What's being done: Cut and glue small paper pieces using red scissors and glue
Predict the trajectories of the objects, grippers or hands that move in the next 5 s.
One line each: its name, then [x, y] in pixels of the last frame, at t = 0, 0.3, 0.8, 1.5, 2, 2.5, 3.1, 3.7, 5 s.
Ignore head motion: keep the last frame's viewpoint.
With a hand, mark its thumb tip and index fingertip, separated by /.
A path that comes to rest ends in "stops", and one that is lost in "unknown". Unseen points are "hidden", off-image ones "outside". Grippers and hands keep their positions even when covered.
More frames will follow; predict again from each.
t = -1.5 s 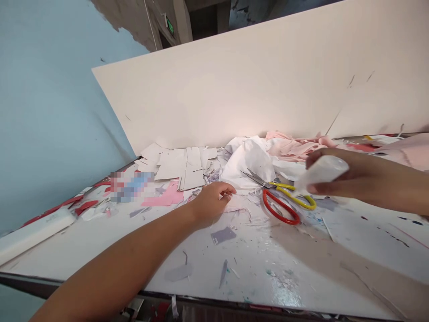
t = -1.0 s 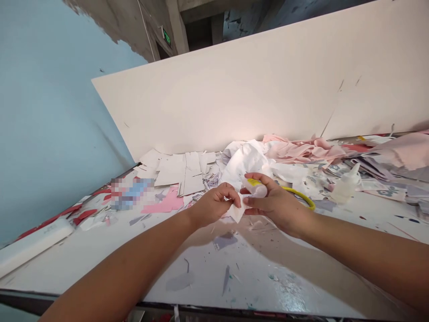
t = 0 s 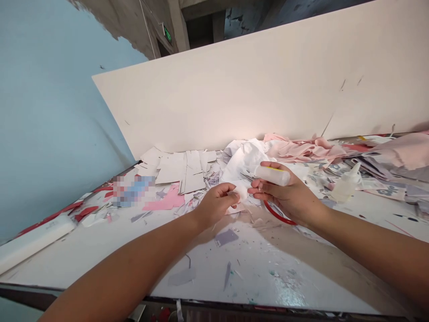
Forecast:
clear glue bottle with yellow label: [271, 175] [270, 178] [258, 188] [256, 192] [256, 192] [257, 193] [257, 194] [259, 190] [264, 192]
small white paper piece: [239, 192] [243, 191] [236, 201] [242, 203] [242, 205] [243, 201] [243, 201] [241, 201] [248, 198]
left hand: [240, 196]/[240, 198] [234, 195]/[243, 193] [246, 204]/[246, 203] [247, 208]/[245, 216] [242, 204]/[243, 211] [247, 210]/[246, 215] [245, 209]/[241, 214] [241, 199]/[240, 205] [250, 210]/[249, 210]
right hand: [258, 183]/[261, 168] [256, 188]/[257, 173] [249, 195]/[255, 178] [250, 206]/[249, 181] [250, 206]/[250, 180] [251, 210]/[251, 181] [248, 209]/[248, 183] [251, 196]/[252, 179] [255, 204]/[257, 179]

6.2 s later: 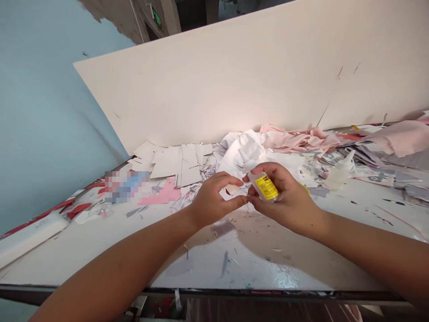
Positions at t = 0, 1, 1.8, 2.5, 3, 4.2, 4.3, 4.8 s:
left hand: [247, 199]/[243, 187] [243, 201]/[245, 194] [252, 203]/[245, 191] [253, 205]/[244, 191] [254, 205]/[247, 192] [246, 189]/[239, 187] [247, 190]/[241, 188] [249, 199]/[244, 193]
right hand: [252, 199]/[253, 175] [256, 201]/[246, 186] [258, 193]/[258, 170] [258, 203]/[253, 180] [257, 204]/[255, 180] [253, 196]/[259, 170] [251, 197]/[258, 171] [252, 199]/[257, 177]

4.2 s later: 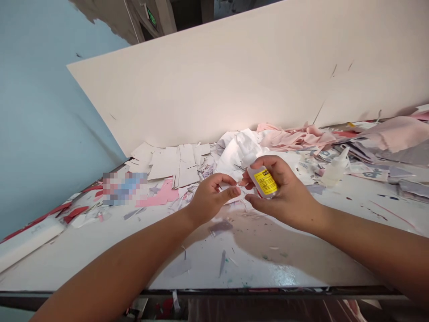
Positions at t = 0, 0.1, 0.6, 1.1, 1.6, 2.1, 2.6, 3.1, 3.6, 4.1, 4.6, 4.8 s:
clear glue bottle with yellow label: [262, 180] [262, 180] [261, 184] [262, 181] [273, 156] [276, 155] [262, 171] [259, 167] [271, 169] [252, 156] [248, 152] [252, 154]
small white paper piece: [235, 192] [235, 193] [238, 194] [243, 198] [224, 188] [228, 189] [240, 190] [240, 185] [238, 190] stops
left hand: [242, 188]/[236, 187] [243, 189]/[237, 187] [245, 198]/[240, 192] [246, 201]/[241, 193] [219, 170]/[232, 186] [235, 186]/[234, 189] [240, 189]/[242, 184] [235, 182]/[238, 182] [231, 187]/[241, 190] [225, 176]/[247, 188] [222, 174]/[246, 187] [222, 174]/[247, 187]
right hand: [249, 195]/[254, 168] [247, 196]/[253, 170] [249, 198]/[252, 175] [252, 199]/[255, 173] [263, 169]/[263, 149] [262, 166]/[265, 149] [248, 183]/[254, 161] [249, 184]/[251, 156] [253, 167]/[251, 170] [248, 125]/[250, 159] [251, 106]/[254, 159] [259, 98]/[239, 163]

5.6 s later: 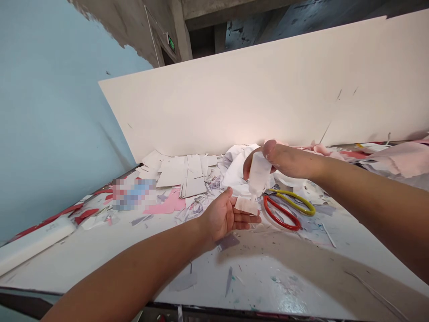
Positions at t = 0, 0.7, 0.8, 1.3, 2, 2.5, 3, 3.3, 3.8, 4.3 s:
clear glue bottle with yellow label: [259, 174] [250, 178] [249, 180] [250, 183] [238, 179] [241, 174] [246, 172] [243, 175] [241, 175] [246, 172]
small white paper piece: [247, 206] [242, 201] stops
left hand: [231, 187]/[257, 205] [239, 199]/[244, 198] [239, 199]/[243, 198] [239, 200]/[246, 199] [238, 200]/[244, 198] [236, 198]/[243, 198] stops
right hand: [263, 137]/[250, 183] [238, 155]/[247, 183] [238, 157]/[248, 181] [239, 162]/[252, 169] [236, 171]/[236, 170] [239, 163]/[241, 162] [242, 158]/[253, 155] [242, 155]/[237, 157] [242, 163]/[237, 160] [242, 160]/[244, 160]

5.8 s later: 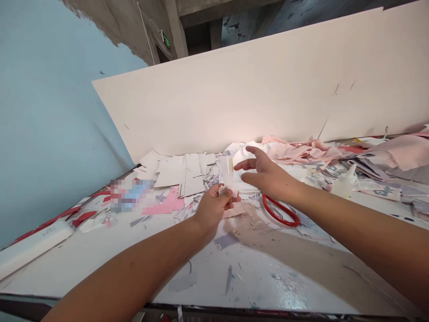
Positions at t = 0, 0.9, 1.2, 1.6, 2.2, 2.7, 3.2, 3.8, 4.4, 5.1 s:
clear glue bottle with yellow label: [227, 171] [240, 174] [244, 171] [247, 168] [243, 170] [246, 165] [244, 171] [249, 169] [246, 168] [248, 173]
small white paper piece: [232, 194] [241, 197] [237, 196] [236, 196] [239, 198] stops
left hand: [233, 188]/[232, 189] [243, 194]/[242, 198] [237, 192]/[239, 195] [233, 192]/[235, 193] [236, 196]/[237, 195] [237, 200]/[239, 198] [239, 197]/[239, 196] [241, 200]/[242, 199] stops
right hand: [243, 174]/[244, 150] [242, 169]/[235, 169] [245, 165]/[238, 166] [244, 162]/[245, 166] [243, 161]/[241, 163] [244, 160]/[243, 159] [243, 163]/[241, 155] [242, 164]/[248, 163] [245, 163]/[245, 160] [246, 167]/[249, 162]

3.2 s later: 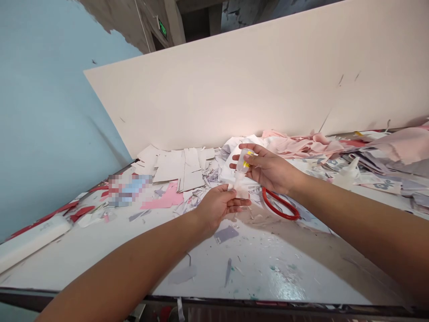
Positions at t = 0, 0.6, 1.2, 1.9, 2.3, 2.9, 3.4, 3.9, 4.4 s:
clear glue bottle with yellow label: [244, 164] [250, 161] [247, 162] [248, 166] [248, 167] [254, 161] [243, 165] [246, 168] [241, 173]
left hand: [239, 191]/[239, 190] [240, 194]/[241, 193] [238, 194]/[239, 193] [238, 195]/[239, 193] [239, 194]/[238, 193] [238, 194]/[240, 193] [238, 198]/[241, 193] stops
right hand: [243, 156]/[241, 147] [242, 157]/[249, 155] [245, 156]/[245, 152] [246, 160]/[249, 155] [249, 160]/[250, 155] [252, 135]/[260, 145] [236, 143]/[245, 153] [243, 146]/[251, 156] [240, 173]/[239, 161]

